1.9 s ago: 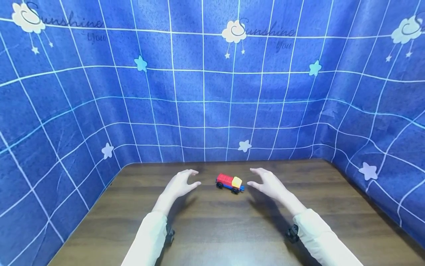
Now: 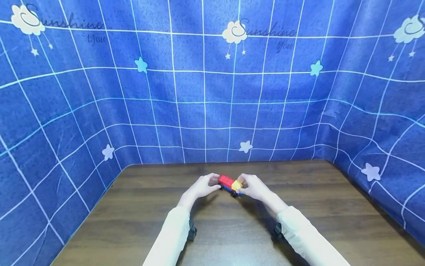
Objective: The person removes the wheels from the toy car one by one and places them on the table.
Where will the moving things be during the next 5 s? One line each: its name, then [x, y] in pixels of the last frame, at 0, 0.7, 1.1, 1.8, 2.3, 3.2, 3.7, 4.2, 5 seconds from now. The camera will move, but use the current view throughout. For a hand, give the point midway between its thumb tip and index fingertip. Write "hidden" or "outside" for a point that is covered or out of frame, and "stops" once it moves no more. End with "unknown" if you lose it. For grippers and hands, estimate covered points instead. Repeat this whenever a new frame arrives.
red, yellow and blue toy car: [229, 185] [229, 190] [229, 192] [229, 194] [231, 191] [232, 189] [233, 190] [228, 192] [225, 189]
black toy wheel: [234, 194] [236, 198] [237, 200] [238, 202] [240, 197] [244, 192] [244, 191] [239, 192] [237, 189]
left hand: [215, 182] [214, 185] [213, 189] [213, 193] [214, 192] [216, 192] [220, 190] stops
right hand: [233, 187] [234, 189] [234, 191] [234, 193] [236, 187] [236, 181] [235, 181] [229, 181] [228, 179]

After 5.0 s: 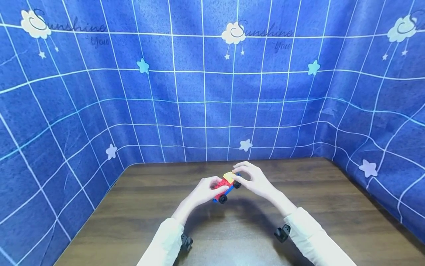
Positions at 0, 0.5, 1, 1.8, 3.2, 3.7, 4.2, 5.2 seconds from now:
red, yellow and blue toy car: [226, 185] [224, 181] [224, 177] [225, 178] [225, 180] [223, 178] stops
black toy wheel: [237, 185] [235, 178] [236, 171] [236, 172] [235, 174] [233, 172] [233, 172] [231, 168]
left hand: [222, 187] [219, 181] [220, 178] [221, 173] [223, 171] [221, 170] [221, 170] [219, 166]

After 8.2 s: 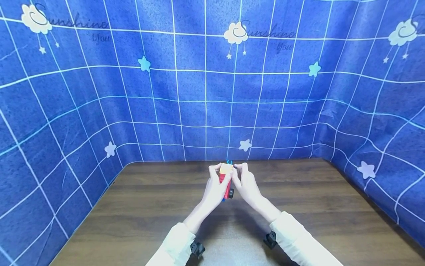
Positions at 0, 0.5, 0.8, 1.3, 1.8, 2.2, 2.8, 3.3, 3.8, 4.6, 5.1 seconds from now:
red, yellow and blue toy car: [226, 180] [224, 181] [223, 182] [223, 180] [219, 180] [217, 181] stops
black toy wheel: [235, 169] [234, 171] [233, 171] [233, 170] [233, 170] [230, 175] [231, 175] [234, 176] [239, 177] [244, 183] [247, 184]
right hand: [230, 169] [228, 168] [227, 170] [228, 167] [227, 167] [225, 175] [225, 177] [228, 177] [233, 178] [238, 184] [241, 185]

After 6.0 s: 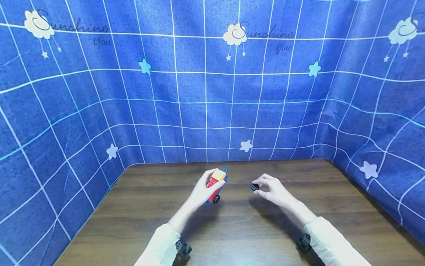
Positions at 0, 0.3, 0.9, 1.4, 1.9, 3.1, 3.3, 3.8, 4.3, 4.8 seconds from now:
black toy wheel: [255, 187] [256, 188] [261, 190] [264, 190] [268, 192] [269, 196] stops
right hand: [250, 187] [251, 189] [256, 189] [260, 190] [263, 192] [264, 197] [264, 196] [266, 197] [268, 192] [263, 188]

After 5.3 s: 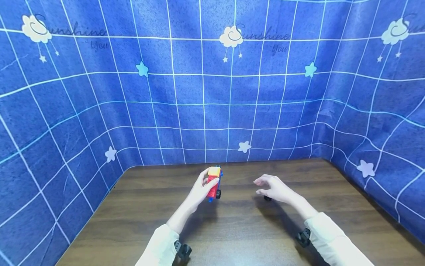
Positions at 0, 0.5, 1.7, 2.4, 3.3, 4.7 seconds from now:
right hand: [252, 187] [245, 188] [230, 191] [225, 193] [223, 190] [221, 190]

